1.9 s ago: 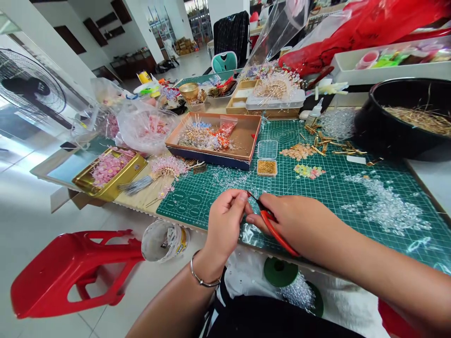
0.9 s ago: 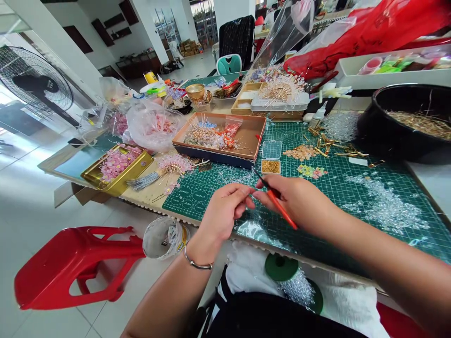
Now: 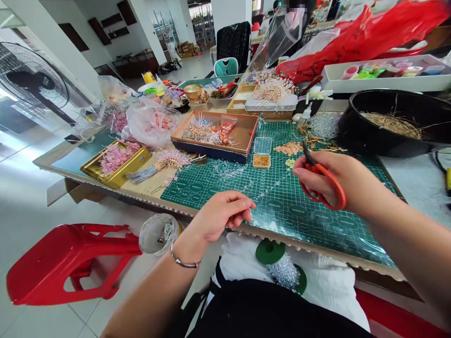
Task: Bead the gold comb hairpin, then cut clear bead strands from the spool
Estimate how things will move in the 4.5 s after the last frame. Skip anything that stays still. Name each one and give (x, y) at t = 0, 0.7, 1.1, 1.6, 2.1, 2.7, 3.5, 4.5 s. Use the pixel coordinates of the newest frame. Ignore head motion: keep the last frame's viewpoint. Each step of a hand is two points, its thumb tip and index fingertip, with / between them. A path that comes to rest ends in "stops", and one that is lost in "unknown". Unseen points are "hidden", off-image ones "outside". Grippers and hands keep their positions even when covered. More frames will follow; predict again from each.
red-handled scissors: (321, 178) (375, 204) (279, 216) (260, 198) (282, 220) (395, 220) hidden (275, 200)
clear bead strand: (268, 191) (283, 217) (251, 190) (240, 179) (260, 205) (296, 227) (261, 206) (256, 190)
left hand: (251, 202)/(254, 208) (257, 223)/(260, 230) (249, 186)/(250, 191) (240, 179)/(242, 183) (259, 203)/(258, 211) (277, 231)/(279, 239) (259, 204)/(259, 210) (254, 191)/(255, 197)
right hand: (294, 172)/(300, 177) (346, 190)/(352, 198) (257, 214)/(273, 215) (241, 196)/(260, 198) (269, 211)/(263, 206) (353, 203)/(358, 207) unknown

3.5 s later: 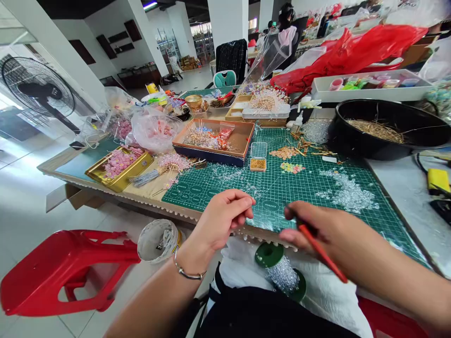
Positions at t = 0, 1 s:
clear bead strand: (254, 202) (251, 189)
left hand: (253, 200)/(253, 206) (249, 190)/(250, 195)

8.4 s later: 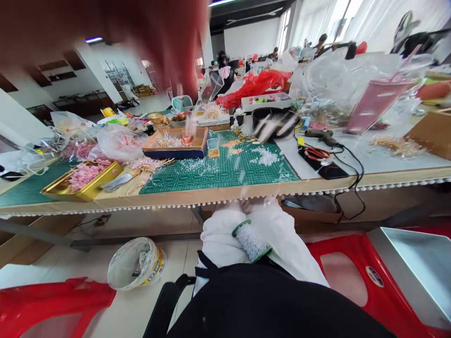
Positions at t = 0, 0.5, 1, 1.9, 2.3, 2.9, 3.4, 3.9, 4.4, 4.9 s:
red-handled scissors: hidden (234, 105) (217, 136) (206, 157) (200, 161) (202, 164) (201, 166) (199, 165) (204, 165) (216, 157)
clear bead strand: hidden (193, 174) (196, 152) (185, 153) (184, 152) (188, 156) (188, 158) (187, 157) (193, 163) (184, 161)

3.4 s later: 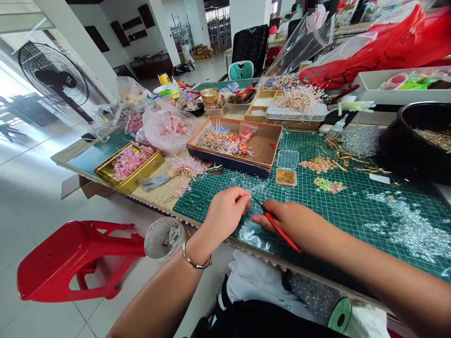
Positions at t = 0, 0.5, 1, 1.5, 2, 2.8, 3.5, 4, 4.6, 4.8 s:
red-handled scissors: (273, 223) (271, 223) (280, 223) (305, 210) (296, 242) (398, 226) (308, 200) (286, 237) (286, 209) (295, 214)
clear bead strand: (251, 196) (250, 196) (260, 212) (247, 211) (267, 222) (284, 240) (224, 203) (264, 201) (263, 195) (272, 201)
left hand: (249, 196)/(253, 203) (247, 195)/(251, 203) (261, 213)/(261, 223) (245, 209)/(246, 214) (266, 224)/(267, 232) (261, 251)/(265, 255) (208, 211)/(206, 217) (263, 199)/(262, 204) (266, 190)/(264, 196) (276, 202)/(274, 210)
right hand: (254, 217)/(270, 223) (251, 215)/(267, 223) (262, 215)/(264, 207) (282, 212)/(295, 203) (277, 230)/(275, 224) (361, 209)/(360, 210) (289, 195)/(293, 195) (262, 226)/(278, 230) (265, 203)/(273, 202) (276, 208)/(273, 202)

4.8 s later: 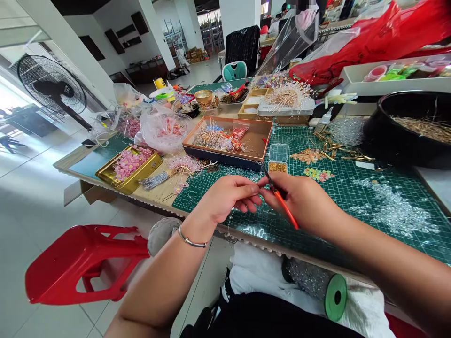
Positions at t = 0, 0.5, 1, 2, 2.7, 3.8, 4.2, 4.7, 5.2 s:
red-handled scissors: (280, 197) (344, 190) (333, 182) (267, 202) (312, 201) (276, 233) (269, 217) (267, 210) (266, 209)
clear bead strand: (259, 188) (258, 209) (238, 203) (247, 182) (254, 206) (240, 203) (243, 193) (241, 186) (239, 186)
left hand: (262, 188)/(261, 195) (238, 216)/(241, 222) (235, 205)/(235, 211) (248, 177)/(249, 167) (251, 195)/(264, 201) (235, 198)/(241, 203) (241, 194)/(247, 196) (238, 187)/(245, 188) (237, 187)/(244, 188)
right hand: (262, 193)/(261, 189) (311, 178)/(314, 177) (307, 176)/(313, 178) (246, 195)/(260, 203) (282, 189)/(285, 192) (248, 228)/(262, 229) (245, 213)/(259, 218) (244, 207)/(260, 211) (243, 206)/(260, 211)

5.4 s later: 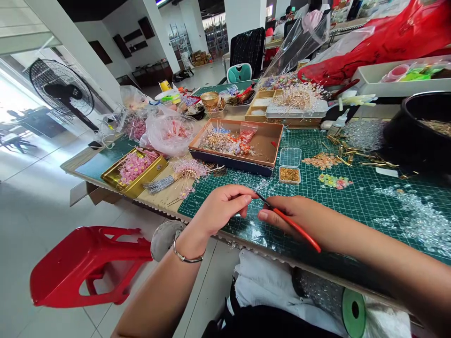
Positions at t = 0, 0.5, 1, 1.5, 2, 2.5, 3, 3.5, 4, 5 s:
red-handled scissors: (285, 218) (289, 215) (286, 198) (396, 207) (394, 203) (393, 201) (338, 231) (285, 218) (288, 206) outside
clear bead strand: (253, 195) (255, 197) (259, 191) (282, 220) (293, 246) (259, 219) (252, 199) (257, 192) (262, 193) (289, 243)
left hand: (251, 198)/(258, 198) (242, 183)/(260, 196) (253, 190)/(258, 197) (258, 218)/(272, 236) (256, 256)/(261, 264) (252, 224)/(256, 226) (249, 199)/(250, 199) (258, 191)/(258, 192) (263, 192)/(261, 198) (259, 260)/(261, 266)
right hand: (258, 218)/(276, 224) (261, 213)/(282, 222) (262, 194)/(266, 191) (340, 187)/(341, 189) unknown

